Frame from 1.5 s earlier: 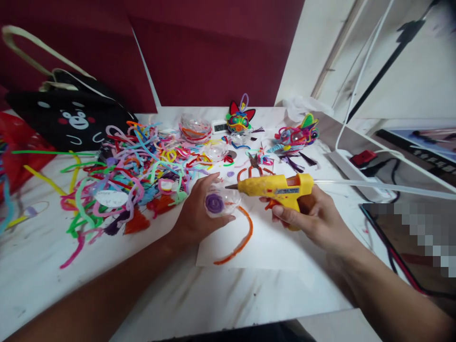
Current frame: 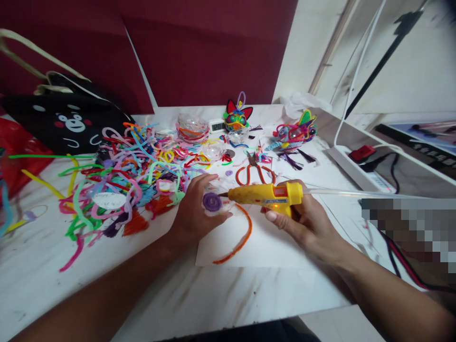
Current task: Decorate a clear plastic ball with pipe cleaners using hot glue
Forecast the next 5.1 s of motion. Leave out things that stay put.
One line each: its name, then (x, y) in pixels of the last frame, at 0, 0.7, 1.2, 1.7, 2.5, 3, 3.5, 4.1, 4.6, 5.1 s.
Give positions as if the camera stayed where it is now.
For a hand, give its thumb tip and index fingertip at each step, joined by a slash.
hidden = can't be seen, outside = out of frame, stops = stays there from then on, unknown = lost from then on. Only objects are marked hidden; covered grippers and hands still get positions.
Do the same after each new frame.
yellow hot glue gun: (269, 196) (270, 196) (271, 196) (270, 198) (280, 187) (275, 188) (284, 197) stops
clear plastic ball with purple coil: (217, 198) (216, 197) (218, 199) (216, 196) (216, 195) (206, 186) (205, 184) (211, 195) (214, 197) (215, 198)
orange pipe cleaner: (245, 237) (245, 237) (245, 237) (245, 237) (245, 237) (245, 237) (245, 241) (245, 251) (240, 254) (240, 252)
left hand: (230, 212)/(217, 179) (231, 211)/(217, 178) (232, 214)/(219, 180) (232, 211)/(215, 177) (232, 211)/(215, 178) (223, 199)/(200, 169) (221, 197)/(198, 165) (228, 204)/(206, 168) (228, 208)/(213, 174) (227, 208)/(213, 175)
right hand: (269, 216)/(272, 195) (269, 216)/(272, 198) (270, 214)/(272, 199) (269, 216)/(270, 207) (273, 206)/(277, 191) (274, 192)/(283, 190) (237, 207)/(233, 206) (239, 198)/(233, 199) (233, 206)/(229, 204) (229, 209)/(226, 204)

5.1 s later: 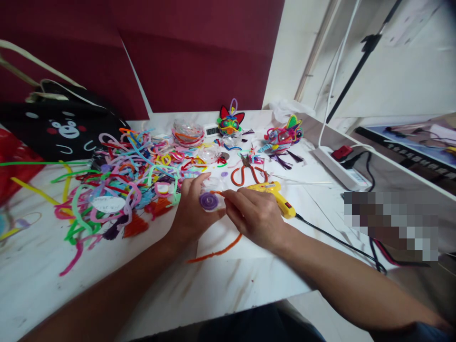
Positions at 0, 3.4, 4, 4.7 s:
clear plastic ball with purple coil: (212, 197) (210, 208) stops
orange pipe cleaner: (238, 238) (215, 244) (215, 243) (214, 238)
left hand: (224, 206)/(210, 176) (207, 194)/(214, 194) (210, 196)/(216, 196) (209, 211)/(217, 195)
right hand: (226, 204)/(223, 200) (209, 209)/(215, 205) (212, 208)/(216, 205) (213, 207)/(216, 200)

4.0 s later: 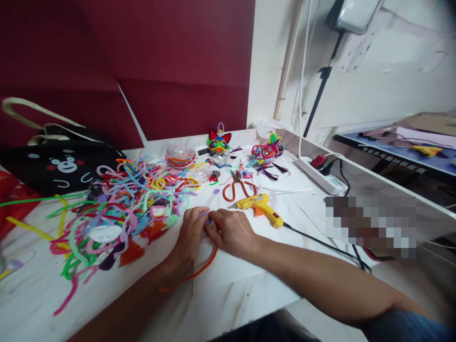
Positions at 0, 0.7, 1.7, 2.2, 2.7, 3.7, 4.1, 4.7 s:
left hand: (204, 215)/(210, 214) (203, 230)/(210, 213) (208, 235)/(210, 216) (207, 235)/(208, 216) (207, 246)/(207, 215) (208, 236)/(206, 217) (210, 237)/(206, 217) (205, 244)/(203, 216)

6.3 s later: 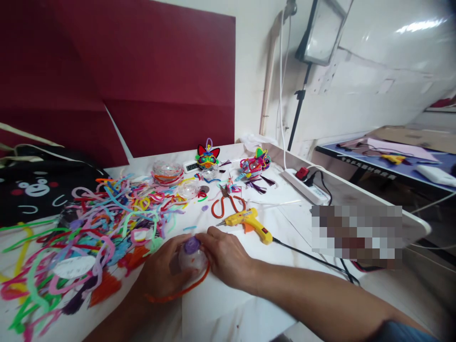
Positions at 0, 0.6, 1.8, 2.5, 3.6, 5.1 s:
orange pipe cleaner: (200, 280) (200, 283) (201, 282) (201, 284) (222, 267) (218, 264)
right hand: (204, 251)/(195, 246) (203, 253)/(198, 252) (204, 248)/(198, 244) (203, 249)/(198, 247) (260, 231)/(260, 227) (233, 237)/(238, 235)

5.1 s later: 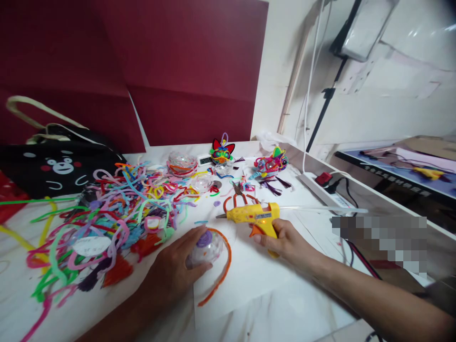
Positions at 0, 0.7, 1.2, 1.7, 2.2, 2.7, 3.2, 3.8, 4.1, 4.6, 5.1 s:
yellow hot glue gun: (258, 217) (252, 228) (249, 227) (246, 227) (245, 228) (246, 228) (248, 231) (246, 229) (246, 228) (245, 228) (247, 231)
right hand: (251, 237)/(253, 236) (248, 249)/(245, 243) (246, 247)/(248, 247) (244, 247)/(249, 248) (243, 247)/(247, 247) (244, 249)/(251, 249) (248, 250)/(252, 252) (246, 246)/(248, 246) (245, 245)/(248, 244) (244, 246)/(251, 248) (248, 248)/(250, 248)

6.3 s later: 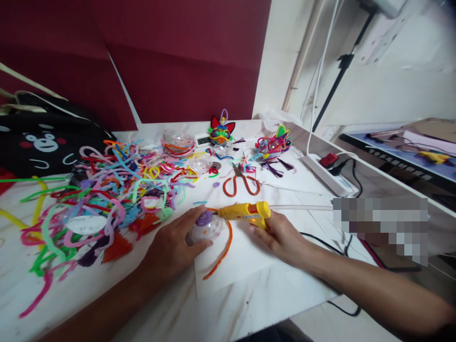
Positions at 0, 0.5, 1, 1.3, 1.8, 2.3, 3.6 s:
yellow hot glue gun: (249, 212) (244, 209) (244, 210) (247, 212) (250, 217) (260, 192) (248, 186)
right hand: (251, 227)/(251, 226) (247, 224)/(246, 221) (245, 225)/(245, 223) (250, 226)/(249, 226) (253, 231)/(253, 234) (255, 210)/(260, 207) (217, 224)/(216, 210)

